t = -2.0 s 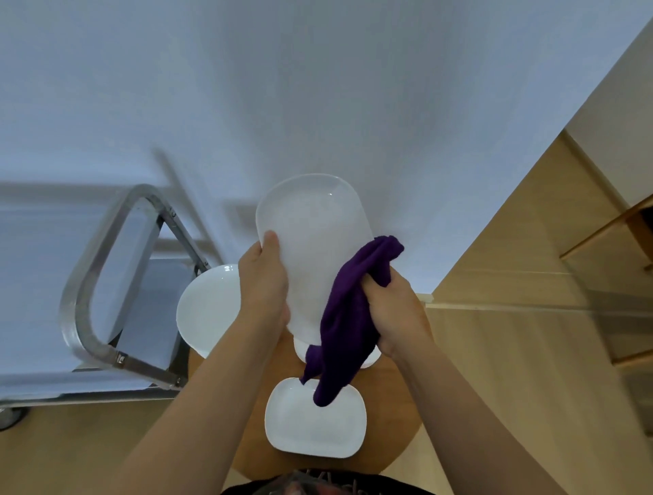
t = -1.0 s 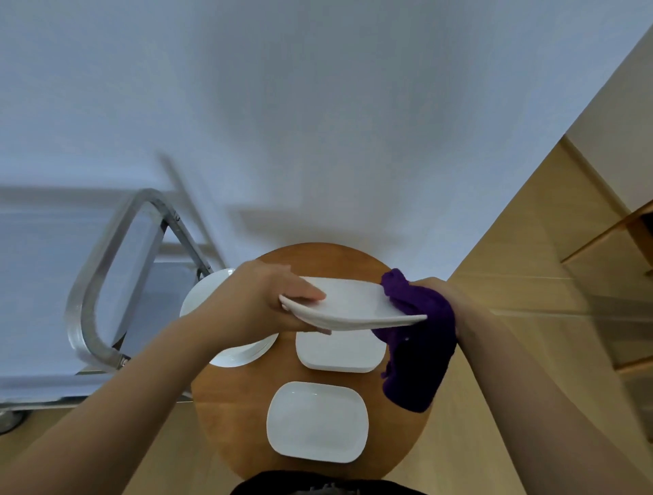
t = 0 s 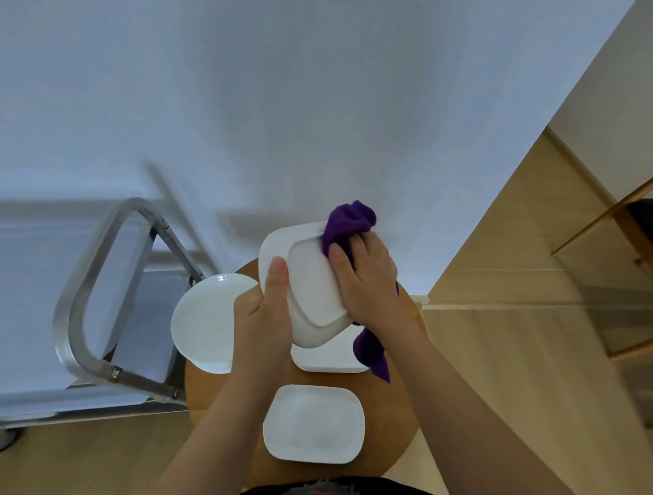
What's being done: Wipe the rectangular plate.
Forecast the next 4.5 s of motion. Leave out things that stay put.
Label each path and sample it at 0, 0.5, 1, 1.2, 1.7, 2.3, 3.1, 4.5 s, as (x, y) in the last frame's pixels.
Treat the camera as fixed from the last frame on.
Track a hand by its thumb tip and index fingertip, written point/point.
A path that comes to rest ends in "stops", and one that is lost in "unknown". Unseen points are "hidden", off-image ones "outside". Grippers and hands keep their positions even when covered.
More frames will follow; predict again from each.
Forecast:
purple cloth: (349, 225) (339, 335) (389, 311) (369, 373) (327, 351) (404, 426) (405, 409) (372, 323)
white rectangular plate: (314, 283) (336, 265) (334, 292) (322, 315) (338, 339) (317, 432) (314, 421) (314, 424)
white rectangular plate: (329, 354) (329, 354) (329, 354) (329, 354) (329, 354) (329, 354) (329, 354) (326, 279)
left hand: (271, 255)/(304, 286) (353, 302)/(340, 293) (304, 331)/(307, 324) (283, 346)/(289, 334) (299, 364)/(312, 368) (273, 413)/(272, 427) (279, 398)/(275, 391) (299, 295)/(318, 301)
right hand: (334, 240)/(334, 233) (384, 255)/(338, 259) (358, 311)/(365, 301) (379, 313)/(373, 322) (314, 367)/(314, 359) (384, 389)/(393, 403) (353, 397)/(363, 408) (373, 309)/(380, 295)

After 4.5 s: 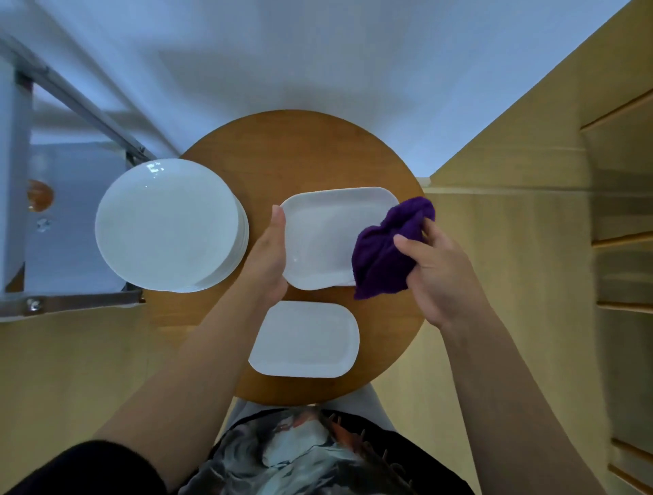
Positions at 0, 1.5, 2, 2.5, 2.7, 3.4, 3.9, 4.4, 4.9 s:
purple cloth: (386, 250) (378, 280) (351, 423) (409, 362) (419, 310) (402, 282) (325, 295) (411, 353) (427, 387)
white rectangular plate: (337, 237) (259, 269) (323, 430) (302, 328) (307, 299) (374, 202) (203, 27) (84, 138) (332, 171)
left hand: (278, 202)/(307, 208) outside/(124, 179) (160, 272)/(291, 298) (65, 159)/(158, 253) outside/(108, 272) (196, 196)/(262, 247) outside/(104, 19) outside (143, 203)/(126, 77)
right hand: (391, 233)/(400, 208) (362, 298)/(343, 250) (239, 361)/(197, 240) (375, 263)/(384, 202) (428, 215)/(453, 155) (431, 167)/(449, 133) (318, 193)/(375, 154) (395, 293)/(388, 250) (392, 329)/(369, 274)

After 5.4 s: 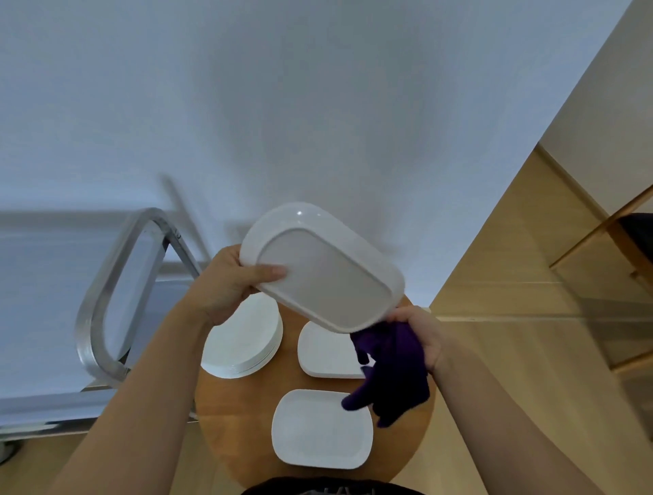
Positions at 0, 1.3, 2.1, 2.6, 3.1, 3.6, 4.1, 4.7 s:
purple cloth: (394, 369) (330, 263) (383, 319) (410, 363) (409, 354) (410, 389) (432, 428) (412, 420)
white rectangular plate: (322, 267) (329, 269) (357, 283) (306, 233) (316, 281) (355, 322) (350, 400) (323, 422)
left hand: (284, 280)/(289, 255) (322, 257)/(328, 250) (367, 297)/(368, 293) (258, 240)/(259, 214) (265, 279)/(269, 260) (394, 381)/(388, 336) (299, 381)/(305, 379) (275, 407)/(270, 409)
right hand: (369, 323)/(357, 321) (329, 269)/(328, 243) (403, 277)/(385, 270) (431, 296)/(417, 298) (427, 300)/(413, 303) (386, 330)/(384, 333) (384, 376)/(381, 380) (373, 403)/(372, 408)

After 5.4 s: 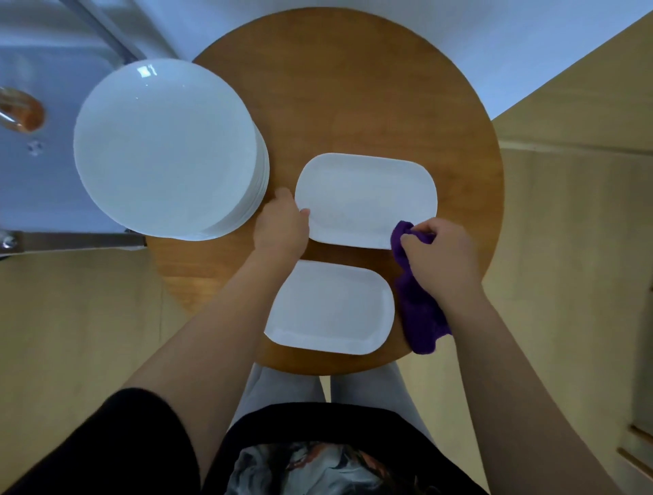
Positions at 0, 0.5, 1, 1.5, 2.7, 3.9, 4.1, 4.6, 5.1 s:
purple cloth: (416, 301) (405, 277) (407, 264) (541, 134) hidden hidden outside outside outside
white rectangular plate: (366, 199) (366, 199) (372, 195) (403, 165) hidden hidden hidden outside (555, 249)
left hand: (303, 205)/(287, 202) (298, 204)/(294, 207) (307, 155)/(327, 171) (283, 100)/(312, 105) unknown
right hand: (406, 235)/(410, 226) (411, 212)/(413, 204) (393, 226)/(445, 197) (478, 146)/(603, 66) unknown

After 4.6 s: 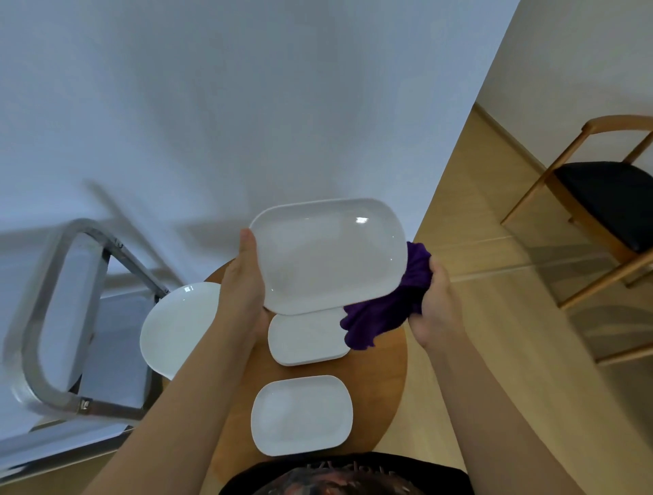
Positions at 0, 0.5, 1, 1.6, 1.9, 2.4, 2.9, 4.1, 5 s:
purple cloth: (390, 304) (402, 346) (383, 291) (361, 321) (352, 322) (396, 300) (322, 278) (316, 322) (356, 342)
white rectangular plate: (326, 255) (338, 295) (302, 271) (294, 281) (292, 255) (314, 293) (311, 254) (290, 236) (317, 281)
left hand: (240, 223)/(270, 238) (295, 273)/(275, 204) (285, 266)/(284, 257) (276, 275)/(284, 259) (266, 250)/(268, 241) (269, 249)/(290, 240) (277, 245)/(304, 244) (247, 222)/(292, 217) (315, 332)/(312, 302)
right hand: (422, 256)/(405, 255) (387, 292)/(381, 288) (394, 250)/(394, 240) (332, 239)/(325, 222) (352, 254)/(359, 241) (368, 233)/(372, 213) (311, 303)/(302, 277) (323, 284)/(317, 248) (342, 264)/(342, 273)

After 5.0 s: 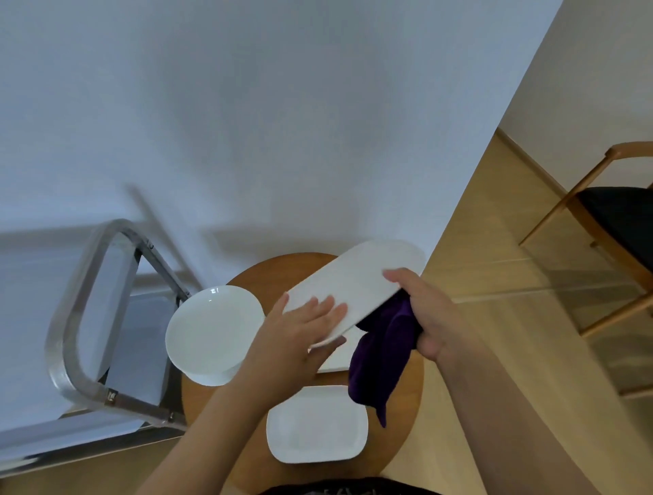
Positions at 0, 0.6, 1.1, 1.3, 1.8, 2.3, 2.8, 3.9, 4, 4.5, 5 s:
purple cloth: (385, 349) (345, 314) (437, 339) (403, 350) (400, 366) (402, 379) (400, 437) (372, 410) (370, 404) (368, 390) (366, 380)
white rectangular plate: (349, 288) (318, 297) (344, 305) (341, 325) (336, 344) (344, 337) (330, 395) (316, 416) stops
white rectangular plate: (342, 353) (342, 353) (342, 353) (342, 353) (342, 353) (342, 353) (342, 353) (342, 353) (342, 353) (309, 294) (312, 287)
left hand: (347, 337)/(343, 308) (291, 308)/(299, 284) (316, 322)/(328, 298) (307, 336)/(322, 314) (310, 352)/(323, 344) (320, 383)/(347, 350) (310, 419)/(304, 375) (289, 349)/(282, 357) (293, 351)/(284, 362) (290, 353)/(286, 359) (293, 323)/(302, 333)
right hand: (374, 272)/(372, 281) (351, 334)/(332, 321) (374, 317)/(369, 302) (422, 301)/(418, 297) (406, 296)/(399, 292) (393, 307)/(397, 325) (382, 397)/(381, 404) (356, 365)/(361, 371) (351, 356)/(355, 363) (351, 340)/(353, 345) (346, 354)/(350, 348)

